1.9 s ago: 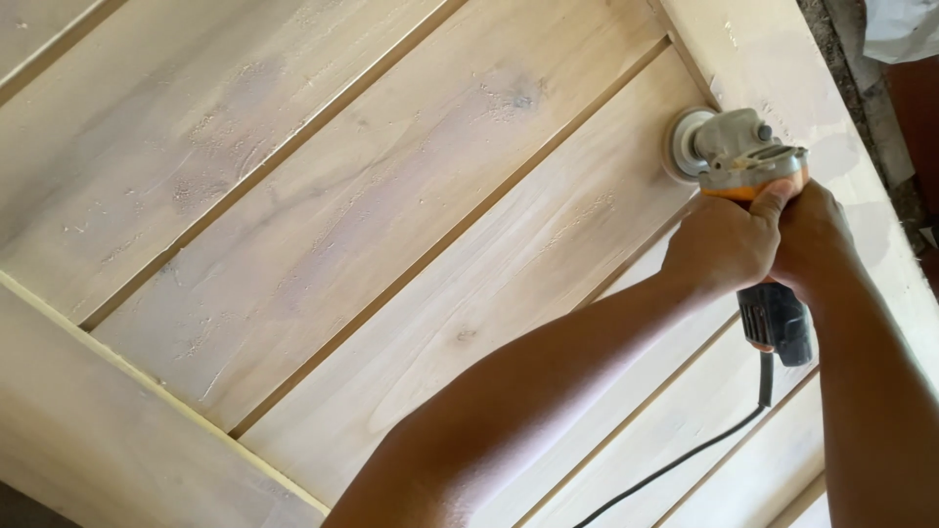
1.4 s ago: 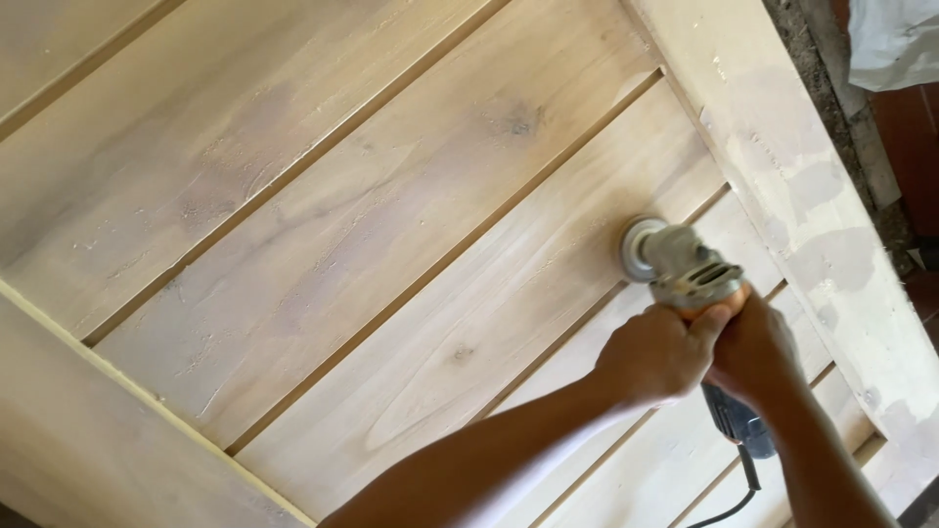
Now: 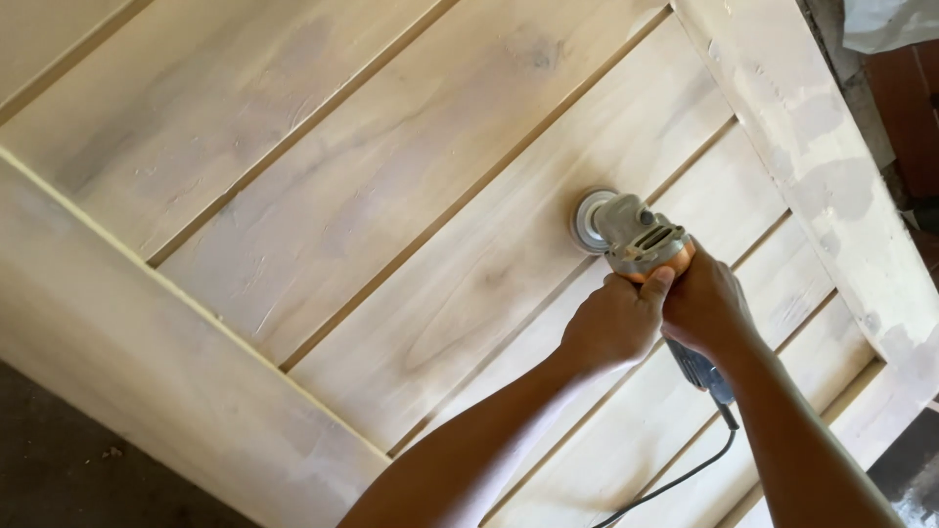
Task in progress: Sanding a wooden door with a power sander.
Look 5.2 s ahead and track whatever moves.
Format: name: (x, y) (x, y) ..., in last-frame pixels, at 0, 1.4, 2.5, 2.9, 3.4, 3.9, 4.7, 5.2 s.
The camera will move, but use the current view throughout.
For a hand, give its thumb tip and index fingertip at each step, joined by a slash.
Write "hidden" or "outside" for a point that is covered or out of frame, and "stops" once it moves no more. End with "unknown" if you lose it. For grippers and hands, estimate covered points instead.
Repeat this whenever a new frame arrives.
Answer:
orange and grey corded disc sander: (650, 258) (552, 354) (665, 210) (484, 384) (381, 486) (518, 365) (729, 165) (667, 159)
left hand: (665, 270)/(629, 294) (554, 383)/(551, 380) (680, 214)/(675, 273) (469, 420)/(488, 396) (373, 525)/(413, 475) (504, 395)/(522, 361) (744, 163)/(730, 225) (686, 163)/(684, 228)
right hand: (644, 279)/(661, 260) (541, 380)/(569, 357) (613, 306)/(637, 277) (474, 399)/(508, 363) (381, 515)/(403, 472) (501, 388)/(536, 350) (694, 203)/(719, 181) (655, 207)/(685, 183)

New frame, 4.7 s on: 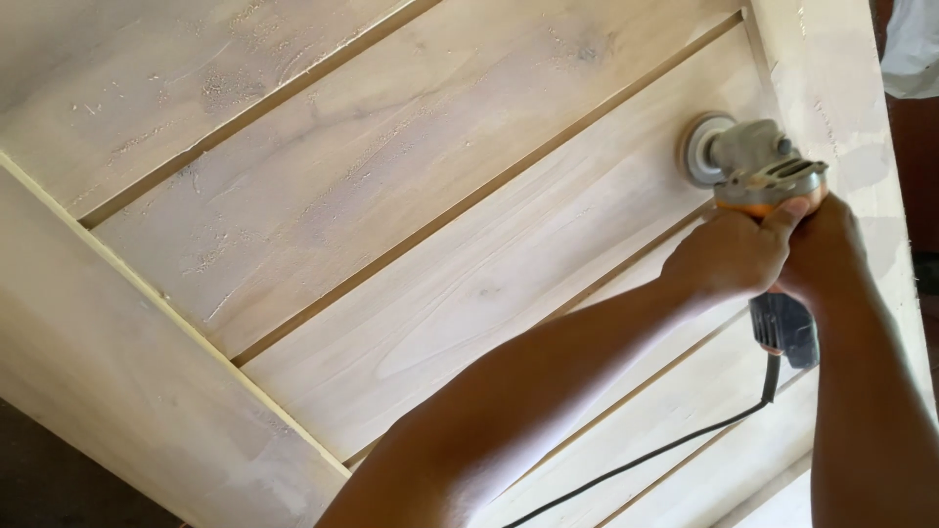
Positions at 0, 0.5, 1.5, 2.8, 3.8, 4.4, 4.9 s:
orange and grey corded disc sander: (769, 194) (705, 180) (396, 473) (750, 216) (393, 483) (547, 348) (749, 236)
left hand: (791, 195)/(758, 257) (729, 187)/(711, 253) (396, 509)/(445, 490) (778, 219)/(736, 277) (401, 524)/(442, 489) (550, 385)/(549, 354) (782, 250)/(705, 273)
right hand: (724, 228)/(750, 208) (683, 228)/(716, 207) (397, 513)/(414, 464) (630, 308)/(661, 282) (392, 515)/(408, 476) (535, 362)/(566, 343) (717, 267)/(749, 239)

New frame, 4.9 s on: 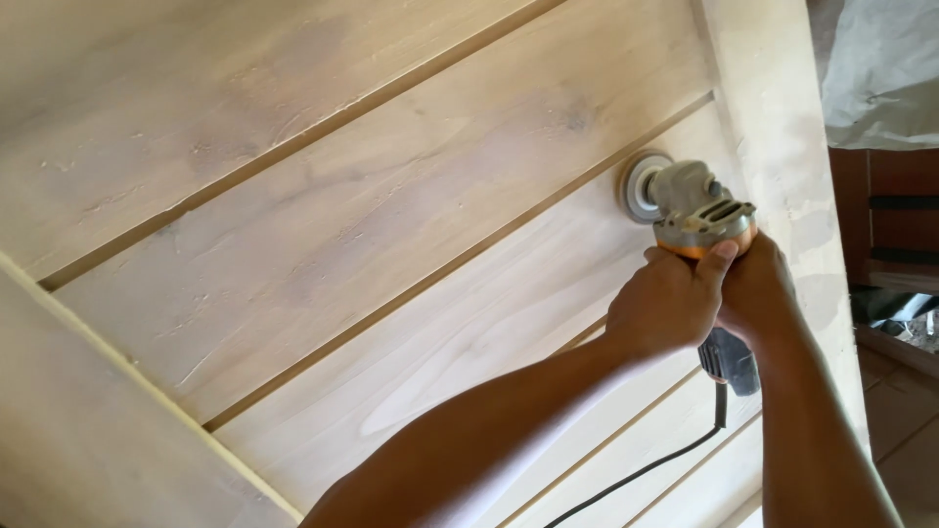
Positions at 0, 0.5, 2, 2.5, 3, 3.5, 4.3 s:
orange and grey corded disc sander: (704, 236) (762, 212) (424, 484) (487, 405) (384, 491) (598, 472) outside
left hand: (730, 243)/(668, 271) (791, 214)/(741, 276) outside/(437, 483) (476, 443)/(477, 423) outside/(415, 502) outside/(563, 524) outside
right hand: (678, 265)/(705, 242) (734, 230)/(745, 221) (416, 517)/(446, 470) (469, 425)/(501, 394) (377, 524)/(414, 480) (564, 481)/(608, 463) outside

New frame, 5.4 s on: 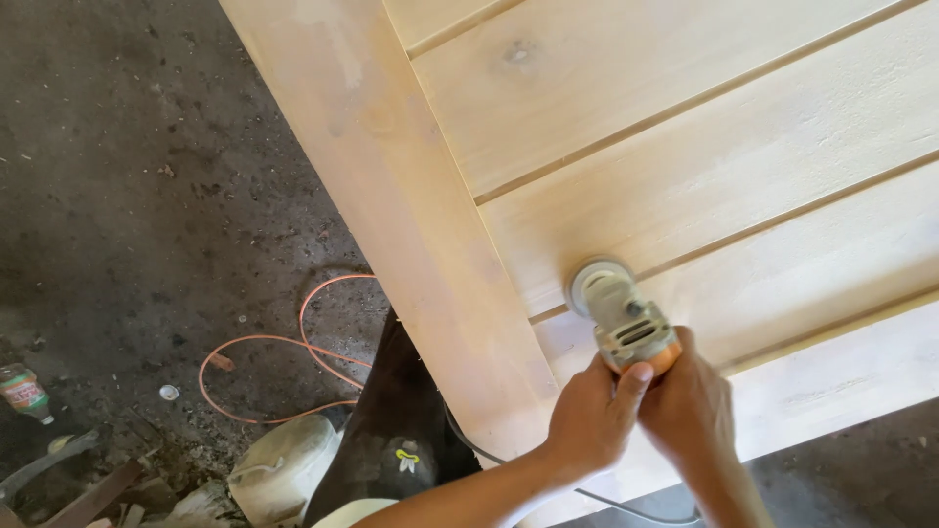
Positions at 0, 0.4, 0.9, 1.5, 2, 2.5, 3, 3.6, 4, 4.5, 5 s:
orange and grey corded disc sander: (638, 345) (614, 356) (772, 308) (622, 334) (810, 258) (647, 286) (700, 259) (569, 304) (602, 282) (693, 229) (764, 207)
left hand: (645, 365)/(628, 373) (620, 380)/(617, 373) (791, 324)/(733, 346) (629, 360)/(637, 354) (828, 264)/(773, 291) (649, 303)/(640, 304) (706, 265)/(687, 298) (564, 322)/(572, 320) (601, 298)/(606, 293) (703, 236)/(685, 253) (787, 208)/(746, 239)
right hand: (626, 360)/(660, 351) (604, 371)/(642, 356) (742, 328)/(777, 315) (613, 367)/(644, 339) (780, 275)/(811, 271) (628, 302)/(666, 291) (682, 284)/(716, 278) (557, 318)/(596, 306) (590, 295)/(629, 290) (673, 246)/(713, 241) (750, 224)/(778, 218)

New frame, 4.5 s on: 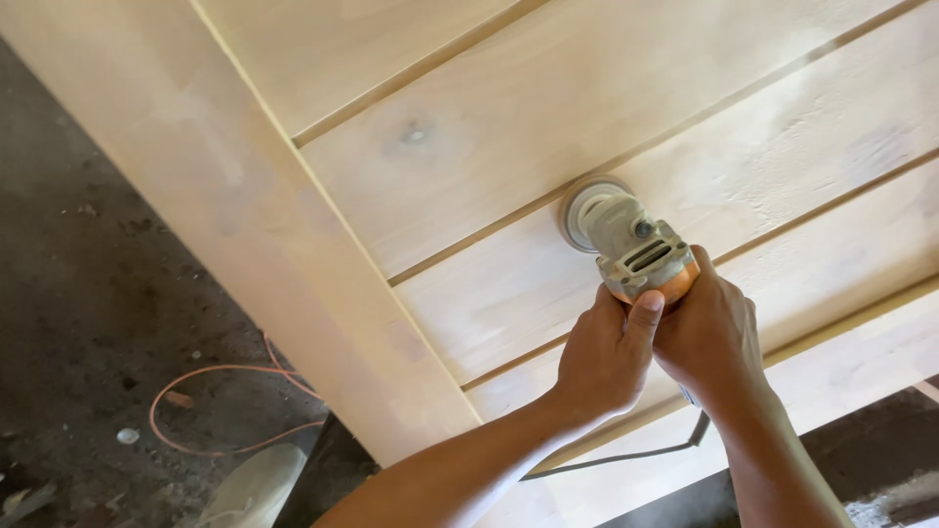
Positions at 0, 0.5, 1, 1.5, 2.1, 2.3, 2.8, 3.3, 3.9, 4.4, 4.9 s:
orange and grey corded disc sander: (648, 270) (720, 243) (798, 235) (869, 208) outside outside outside (885, 331) (869, 306) (877, 323) (867, 313)
left hand: (655, 290)/(643, 292) (741, 255)/(704, 274) (824, 243)/(770, 276) (902, 209)/(827, 249) outside/(909, 260) outside/(906, 250) outside/(897, 331) (930, 348)/(842, 382) (925, 331)/(842, 358) (927, 333)/(850, 354) (914, 329)/(833, 353)
right hand: (630, 286)/(671, 278) (708, 260)/(735, 250) (777, 252)/(807, 238) (826, 245)/(869, 228) (885, 220)/(924, 213) (888, 205)/(923, 204) (883, 292)/(914, 297) (837, 353)/(872, 361) (834, 334)/(870, 332) (843, 324)/(878, 311) (826, 347)/(857, 342)

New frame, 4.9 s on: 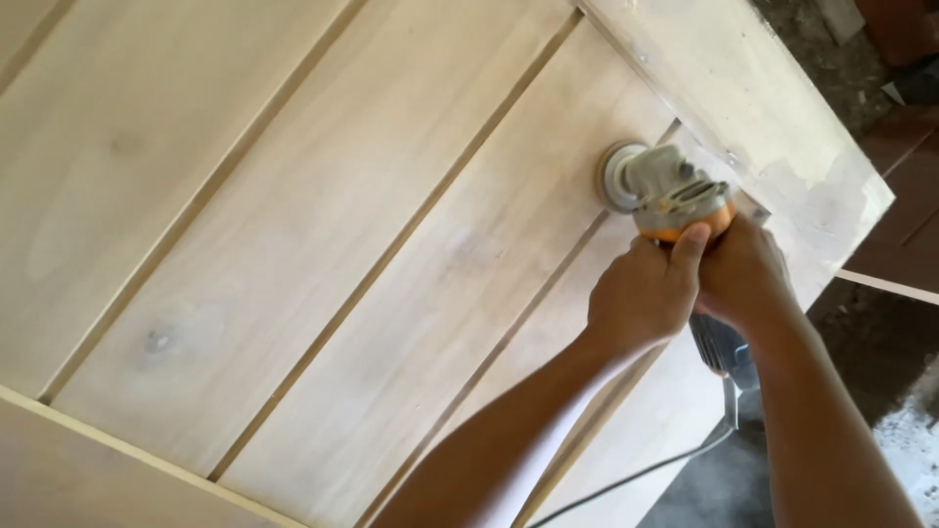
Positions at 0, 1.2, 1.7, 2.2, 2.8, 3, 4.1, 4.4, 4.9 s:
orange and grey corded disc sander: (684, 217) (649, 246) (487, 376) (485, 388) (659, 181) (651, 174) (384, 418) (303, 482) (432, 351)
left hand: (703, 223)/(671, 265) (658, 269)/(629, 296) (481, 426)/(502, 391) (486, 431)/(508, 418) (662, 194)/(639, 237) (649, 190)/(638, 247) (362, 471)/(412, 432) (292, 527)/(353, 465) (407, 401)/(454, 355)
right hand: (672, 259)/(698, 243) (634, 279)/(660, 263) (482, 409)/(509, 359) (490, 432)/(506, 368) (647, 221)/(673, 200) (637, 222)/(666, 210) (384, 455)/(400, 399) (317, 511)/(331, 459) (435, 383)/(457, 335)

